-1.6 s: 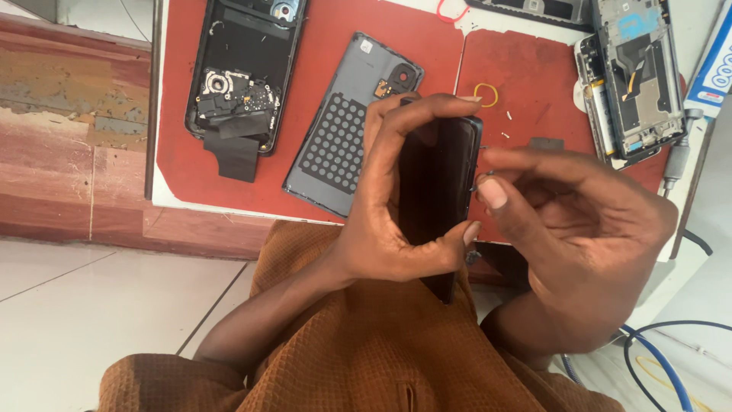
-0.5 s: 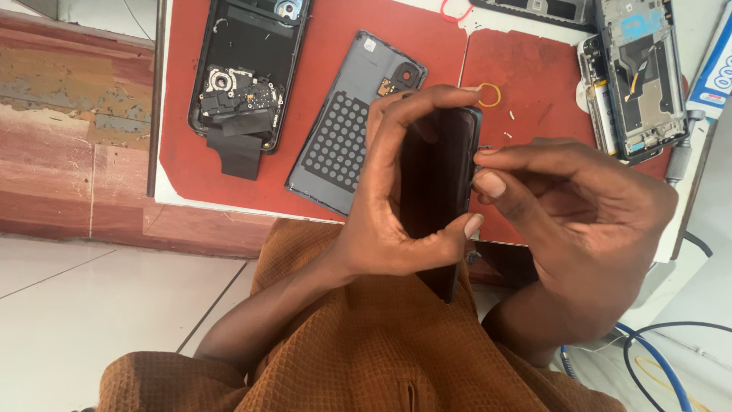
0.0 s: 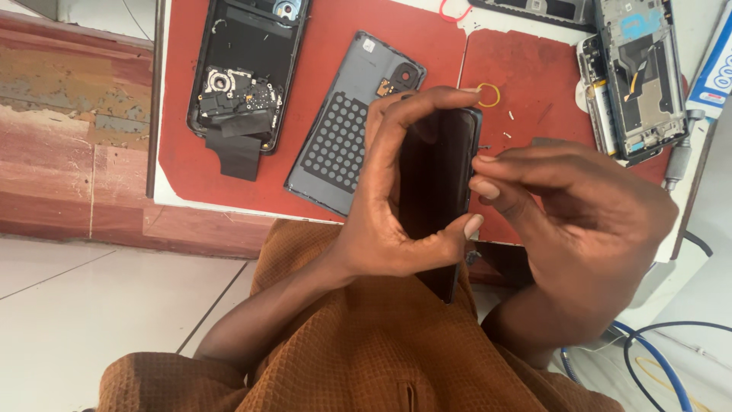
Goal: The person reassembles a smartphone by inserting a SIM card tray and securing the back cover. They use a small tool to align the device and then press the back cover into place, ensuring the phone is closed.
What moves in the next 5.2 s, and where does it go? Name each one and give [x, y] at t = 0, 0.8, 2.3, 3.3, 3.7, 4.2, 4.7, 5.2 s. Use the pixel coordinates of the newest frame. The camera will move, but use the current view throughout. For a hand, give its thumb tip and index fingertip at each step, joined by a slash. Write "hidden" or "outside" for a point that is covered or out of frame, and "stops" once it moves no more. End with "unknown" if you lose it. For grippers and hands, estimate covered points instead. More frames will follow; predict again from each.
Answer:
left hand: [471, 225]/[452, 110] [465, 230]/[458, 123] [460, 219]/[440, 105] [465, 221]/[442, 103] [470, 225]/[457, 107] [471, 230]/[469, 116] [475, 238]/[473, 124] [467, 237]/[469, 126]
right hand: [481, 180]/[498, 155] [480, 172]/[491, 148] [468, 176]/[472, 106] [464, 199]/[472, 109] [475, 186]/[472, 104] [484, 188]/[485, 110] [494, 184]/[486, 116] [487, 180]/[482, 107]

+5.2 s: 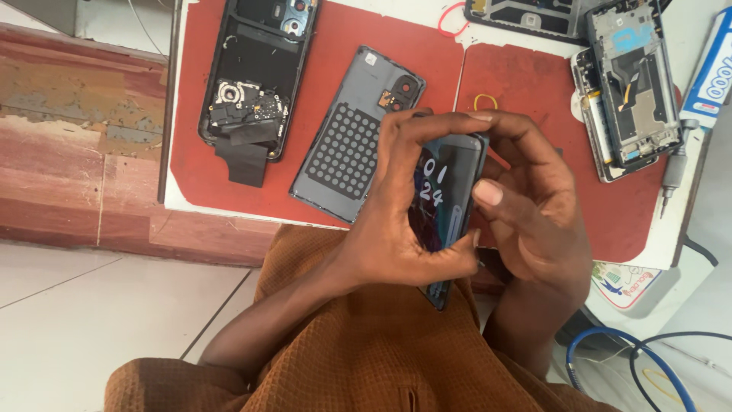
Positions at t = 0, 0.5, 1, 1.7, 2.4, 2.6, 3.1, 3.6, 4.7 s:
left hand: [465, 243]/[464, 137] [464, 244]/[468, 129] [468, 245]/[479, 134] [464, 241]/[466, 130] [467, 240]/[477, 125] [464, 242]/[480, 130] [467, 242]/[479, 134] [458, 241]/[468, 135] [464, 231]/[468, 118]

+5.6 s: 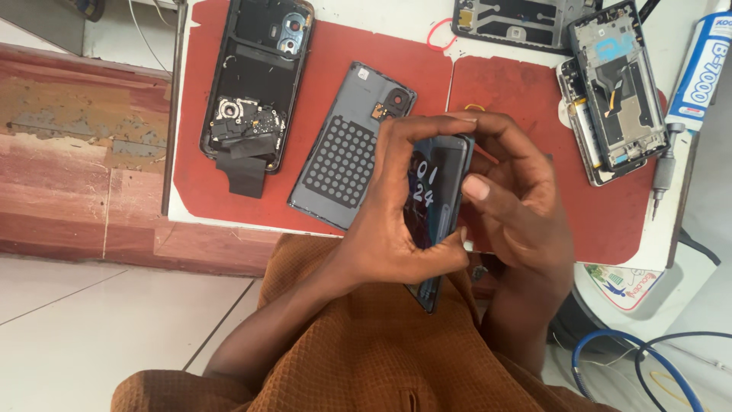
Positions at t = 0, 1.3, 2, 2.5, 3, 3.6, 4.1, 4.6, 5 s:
left hand: [455, 237]/[454, 135] [451, 241]/[453, 135] [455, 235]/[456, 135] [490, 242]/[471, 150] [469, 235]/[462, 141] [461, 238]/[464, 141] [462, 238]/[462, 142] [466, 238]/[471, 138] [466, 237]/[469, 140]
right hand: [473, 185]/[462, 119] [467, 184]/[459, 127] [482, 187]/[491, 158] [478, 205]/[497, 184] [504, 175]/[518, 164] [493, 186]/[486, 167] [479, 190]/[488, 171] [482, 197]/[514, 164] [488, 192]/[503, 165]

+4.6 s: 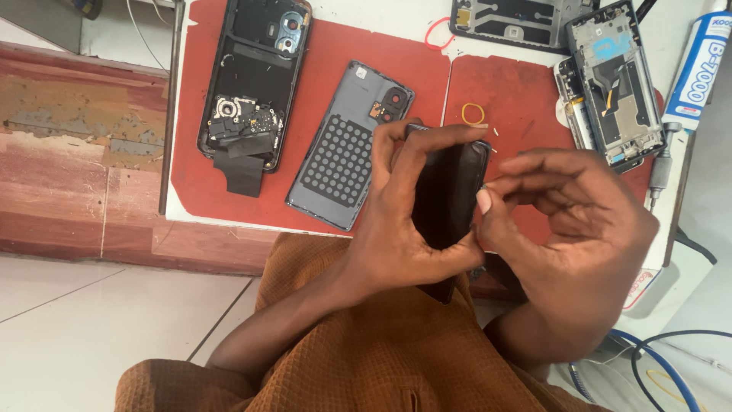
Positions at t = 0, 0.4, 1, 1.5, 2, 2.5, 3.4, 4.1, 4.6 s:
blue smartphone without back cover: [443, 212] [441, 211] [429, 210] [420, 206] stops
small dark side button: [483, 185] [484, 180] [497, 189] [472, 180] [464, 182] [458, 192] hidden hidden hidden
left hand: [469, 237]/[474, 136] [469, 236]/[472, 139] [458, 233]/[450, 134] [461, 223]/[436, 125] [460, 228]/[441, 129] [459, 224]/[443, 132] [456, 234]/[443, 132] [458, 219]/[439, 134] [453, 223]/[442, 133]
right hand: [485, 196]/[517, 163] [490, 190]/[506, 164] [508, 185]/[506, 170] [487, 185]/[496, 169] [474, 190]/[492, 178] [469, 203]/[479, 179] [467, 197]/[468, 176] [473, 193]/[468, 176] [468, 204]/[466, 182]

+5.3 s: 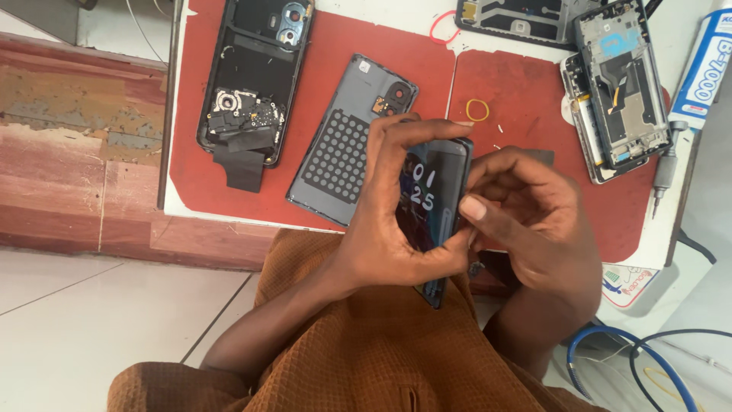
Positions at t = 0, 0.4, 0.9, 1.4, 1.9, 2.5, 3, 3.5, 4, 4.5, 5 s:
blue smartphone without back cover: [431, 213] [429, 213] [432, 213] [432, 213] [432, 215] [378, 207] [374, 199] stops
tiny white strip: [500, 128] [500, 128] [500, 128] [500, 128] [500, 128] [500, 128] [500, 128] [499, 129] [494, 146] hidden hidden
left hand: [462, 236]/[451, 143] [458, 234]/[448, 144] [460, 236]/[452, 146] [458, 237]/[452, 146] [460, 235]/[452, 146] [394, 164]/[413, 101] [371, 143]/[413, 73] [375, 143]/[413, 74] stops
right hand: [470, 203]/[470, 180] [467, 203]/[468, 180] [478, 198]/[475, 185] [470, 189]/[466, 182] [471, 194]/[466, 185] [546, 142]/[550, 129] [521, 151]/[532, 135] [499, 133]/[512, 126] [515, 151]/[516, 143] [491, 189]/[484, 171] [492, 188]/[488, 178]

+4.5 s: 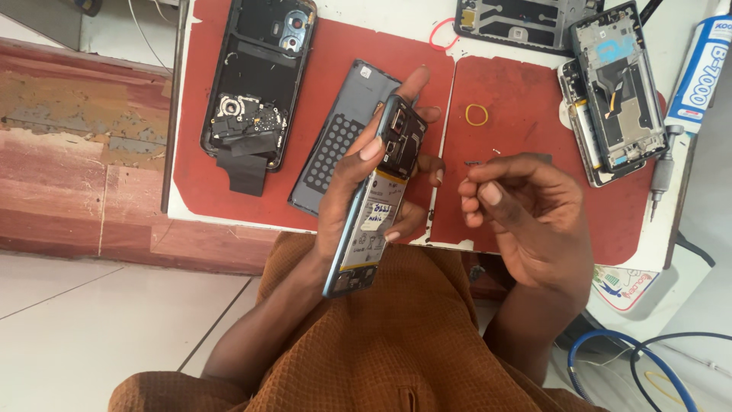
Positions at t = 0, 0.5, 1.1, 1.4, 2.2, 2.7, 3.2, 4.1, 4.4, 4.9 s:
blue smartphone without back cover: [375, 199] [376, 202] [381, 205] [382, 205] [389, 220] [386, 216] [389, 220] [423, 217] stops
left hand: [376, 144]/[410, 79] [377, 146]/[413, 78] [384, 153]/[414, 80] [395, 151]/[418, 82] [410, 191]/[424, 99] [383, 172]/[421, 90] [382, 181]/[419, 99] [416, 202]/[401, 93] [410, 208]/[387, 92] [413, 213]/[386, 99]
right hand: [490, 192]/[483, 174] [492, 190]/[487, 180] [498, 206]/[490, 199] [496, 218]/[486, 209] [433, 196]/[428, 180] [409, 198]/[413, 189] [422, 191]/[420, 183] [443, 214]/[441, 211] [438, 220]/[439, 221] [444, 225]/[444, 223]

